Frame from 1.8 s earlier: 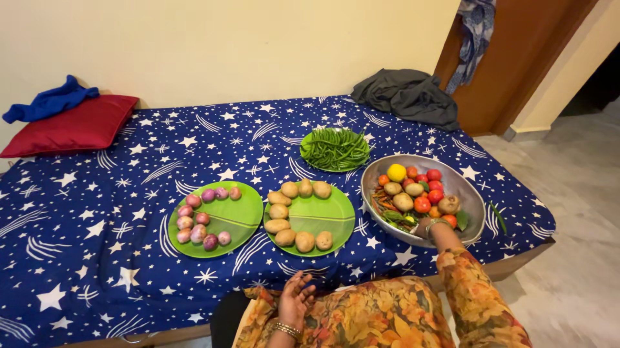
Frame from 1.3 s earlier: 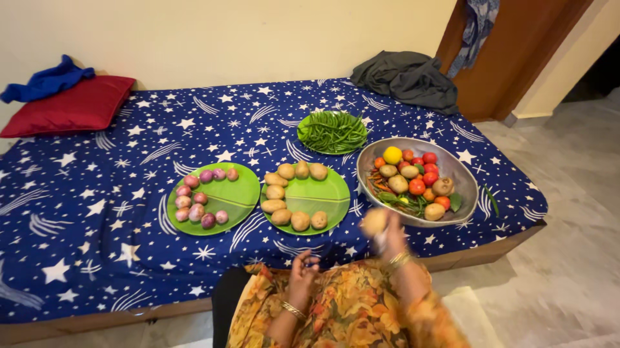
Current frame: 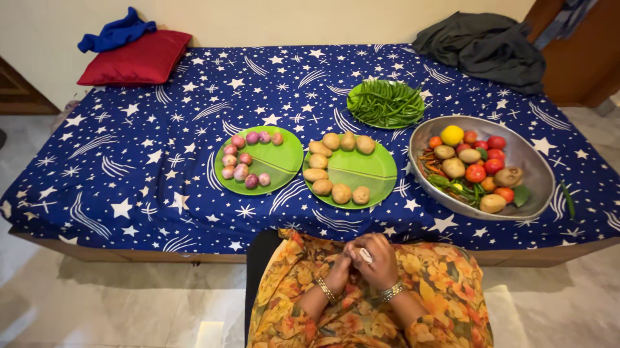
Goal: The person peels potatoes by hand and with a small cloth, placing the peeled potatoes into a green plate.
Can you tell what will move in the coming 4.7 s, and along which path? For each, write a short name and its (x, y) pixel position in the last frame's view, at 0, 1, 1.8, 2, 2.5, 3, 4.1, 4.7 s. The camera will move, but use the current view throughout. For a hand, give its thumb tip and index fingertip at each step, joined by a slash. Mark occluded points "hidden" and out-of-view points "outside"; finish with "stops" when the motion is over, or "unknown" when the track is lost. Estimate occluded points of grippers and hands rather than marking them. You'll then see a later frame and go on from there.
light brown potato: hidden (372, 260) (365, 256) (365, 256) (356, 248) (342, 239) (357, 256) (349, 236)
small white cloth: (365, 255) (388, 244) (375, 268) (374, 265) (371, 257) (362, 258) (372, 243) (366, 248)
left hand: (349, 250)/(361, 244) (365, 259)/(367, 256) (373, 261)/(367, 248) (376, 267)/(367, 251) (355, 247)/(357, 245) (335, 235)/(342, 236) (364, 264)/(357, 251) (356, 246)/(340, 225)
right hand: (353, 249)/(357, 242) (396, 232)/(382, 244) (376, 238)/(373, 244) (377, 239)/(372, 245) (373, 241)/(370, 239) (355, 253)/(357, 252) (371, 246)/(370, 240) (361, 248)/(364, 245)

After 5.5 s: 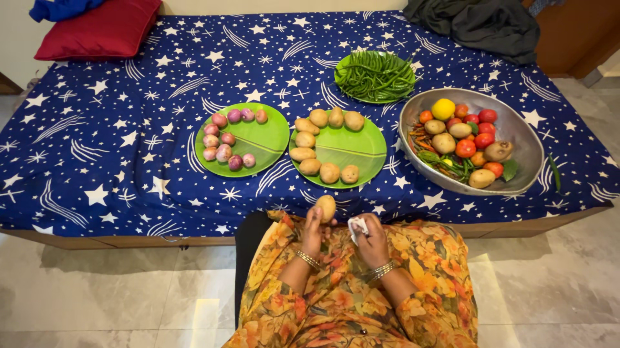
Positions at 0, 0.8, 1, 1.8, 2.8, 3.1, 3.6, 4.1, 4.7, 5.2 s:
light brown potato: (325, 208) (318, 220) (339, 232) (328, 215) (336, 229) (351, 250) (334, 214) stops
small white cloth: (357, 227) (362, 226) (367, 221) (350, 228) (368, 224) (369, 219) (353, 229) stops
left hand: (317, 207)/(325, 206) (303, 211)/(331, 220) (329, 218)/(349, 231) (328, 212)/(322, 208) (325, 218)/(343, 228) (350, 239)/(353, 239) (336, 217)/(324, 210) (335, 217)/(328, 210) stops
right hand: (354, 224)/(355, 220) (362, 214)/(359, 213) (364, 211)/(363, 210) (349, 228)/(346, 222) (364, 214)/(364, 215) (363, 215)/(362, 215) (352, 232)/(348, 224) (351, 226)/(350, 223) stops

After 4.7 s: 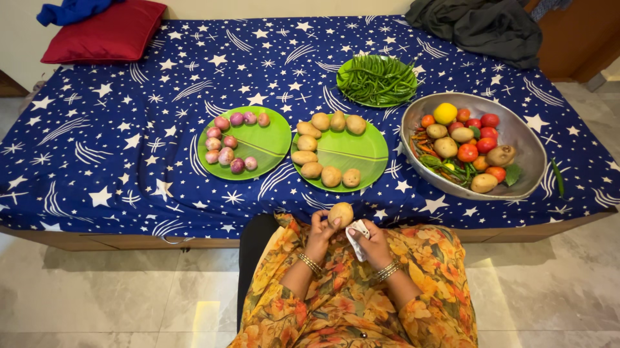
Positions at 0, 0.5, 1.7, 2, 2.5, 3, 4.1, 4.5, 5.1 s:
light brown potato: (340, 216) (340, 217) (357, 238) (357, 236) (352, 219) (364, 189) (354, 182) (350, 192) (349, 177)
small white cloth: (356, 237) (358, 233) (375, 232) (376, 231) (356, 236) (380, 196) (371, 186) (372, 188) (359, 182)
left hand: (337, 219)/(330, 213) (337, 219)/(331, 214) (351, 235)/(352, 239) (348, 231)/(352, 236) (349, 226)/(349, 210) (302, 230)/(287, 213) (362, 189)/(345, 173) (335, 185)/(348, 185) (348, 190)/(340, 172)
right hand: (351, 230)/(350, 230) (353, 226)/(353, 226) (374, 218)/(364, 225) (375, 219)/(362, 220) (354, 219)/(354, 207) (382, 179)/(367, 178) (372, 174)/(359, 174) (370, 176)/(366, 176) (351, 177)/(356, 162)

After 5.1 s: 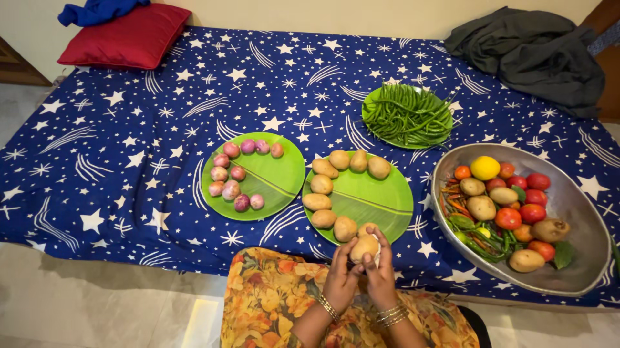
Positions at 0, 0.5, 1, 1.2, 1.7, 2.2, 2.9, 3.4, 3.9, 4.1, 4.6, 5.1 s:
light brown potato: (365, 248) (346, 239) (367, 254) (374, 261) (373, 260) (354, 261) (379, 273) (374, 264) (372, 262) (375, 267) (373, 272) (365, 267)
small white cloth: (376, 258) (353, 271) (377, 263) (380, 266) (385, 271) (367, 283) (393, 273) (380, 283) (377, 284) (382, 285) (384, 278) hidden
left hand: (361, 265)/(354, 239) (350, 260)/(336, 231) (365, 275)/(361, 242) (376, 285)/(370, 248) (362, 263)/(372, 262) (336, 248)/(338, 238) (382, 295)/(372, 250) (359, 262)/(366, 247) (375, 274)/(364, 244) (376, 278)/(367, 247) (360, 267)/(371, 252) (363, 269)/(357, 243)
right hand: (367, 253)/(375, 229) (358, 261)/(361, 244) (373, 261)/(371, 239) (388, 255)/(378, 238) (399, 248)/(377, 237) (371, 256)/(363, 232) (403, 248)/(389, 257) (400, 249)/(377, 245) (398, 251)/(377, 249) (403, 252)/(383, 252) (397, 257)/(385, 259) (374, 251)/(370, 254)

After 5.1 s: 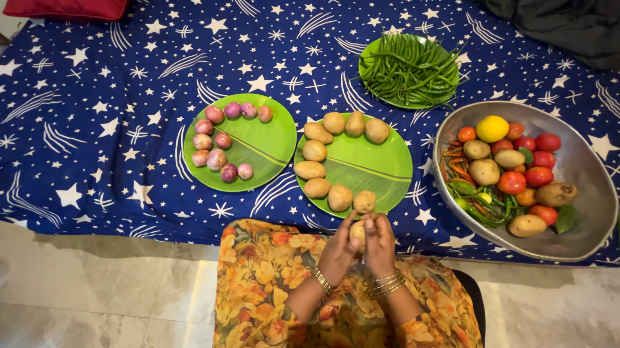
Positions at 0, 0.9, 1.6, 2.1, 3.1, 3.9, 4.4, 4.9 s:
light brown potato: (358, 236) (357, 244) (369, 244) (357, 248) (361, 261) (353, 251) (356, 258) (342, 247)
small white cloth: hidden hidden (376, 260) (372, 241) (375, 254) (362, 257) (374, 241) (352, 249)
left hand: (356, 239)/(351, 211) (344, 229)/(355, 213) (366, 247)/(368, 234) (341, 235)/(365, 246) (358, 261)/(353, 247) (341, 237)/(342, 231) (361, 259)/(351, 243) (334, 237)/(330, 230)
right hand: (368, 220)/(364, 222) (367, 226)/(357, 225) (391, 220)/(377, 232) (374, 219)/(370, 234) (382, 238)/(372, 238) (364, 232)/(354, 229) (384, 217)/(371, 233) (361, 230)/(341, 218)

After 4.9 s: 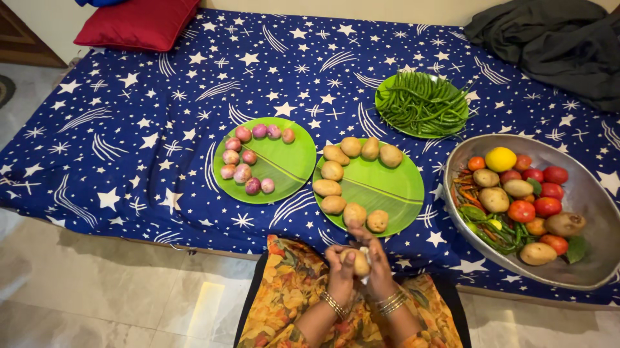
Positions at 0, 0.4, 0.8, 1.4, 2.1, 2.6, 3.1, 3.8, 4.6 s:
light brown potato: (356, 262) (365, 259) (372, 264) (374, 264) (359, 266) (369, 260) (366, 272) (344, 252) (402, 222)
small white cloth: (365, 262) (378, 262) (390, 261) (387, 263) (367, 281) (376, 274) (382, 261) hidden hidden
left hand: (348, 253)/(344, 247) (370, 265)/(362, 248) (370, 266)/(363, 247) (377, 270)/(367, 250) (348, 253)/(348, 255) (375, 269)/(360, 247) (352, 257)/(363, 262) (325, 242)/(343, 248) (339, 245)/(345, 238)
right hand: (375, 244)/(356, 233) (386, 242)/(373, 245) (402, 236)/(388, 253) (401, 242)/(380, 245) (377, 248)/(355, 241) (390, 242)/(375, 241) (387, 238)/(380, 253) (363, 247)/(357, 244) (399, 228)/(414, 217)

